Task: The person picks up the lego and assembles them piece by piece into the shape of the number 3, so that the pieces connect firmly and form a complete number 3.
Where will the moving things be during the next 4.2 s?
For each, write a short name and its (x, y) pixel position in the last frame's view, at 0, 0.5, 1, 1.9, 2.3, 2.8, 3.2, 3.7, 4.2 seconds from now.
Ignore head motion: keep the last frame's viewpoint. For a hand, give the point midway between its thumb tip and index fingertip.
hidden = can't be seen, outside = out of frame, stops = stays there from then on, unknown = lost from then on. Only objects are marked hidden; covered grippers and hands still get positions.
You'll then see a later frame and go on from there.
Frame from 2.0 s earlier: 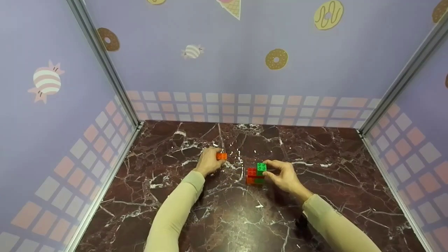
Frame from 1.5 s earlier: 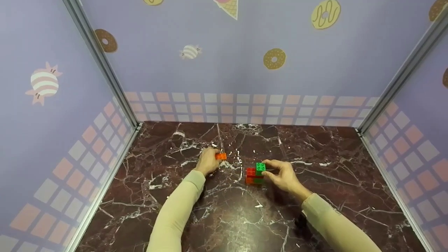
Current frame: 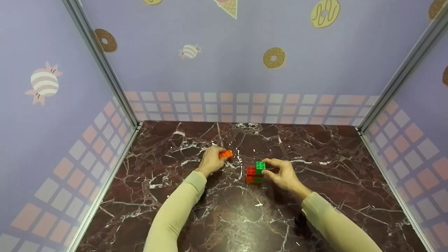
flat orange lego brick: (225, 154) (231, 153) (234, 153) (240, 155) (244, 156) (249, 158) (252, 160) (255, 162) (257, 163)
left hand: (224, 152) (229, 151) (233, 151) (239, 152) (244, 153) (248, 155) (252, 157) (254, 159) (256, 160)

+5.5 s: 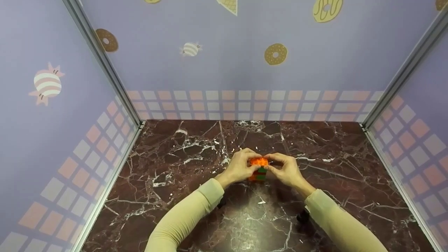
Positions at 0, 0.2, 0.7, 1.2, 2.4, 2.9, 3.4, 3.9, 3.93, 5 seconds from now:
flat orange lego brick: (260, 162) (259, 162) (259, 162) (259, 162) (259, 157) (258, 154) stops
left hand: (258, 158) (258, 159) (253, 159) (250, 163) (249, 159) stops

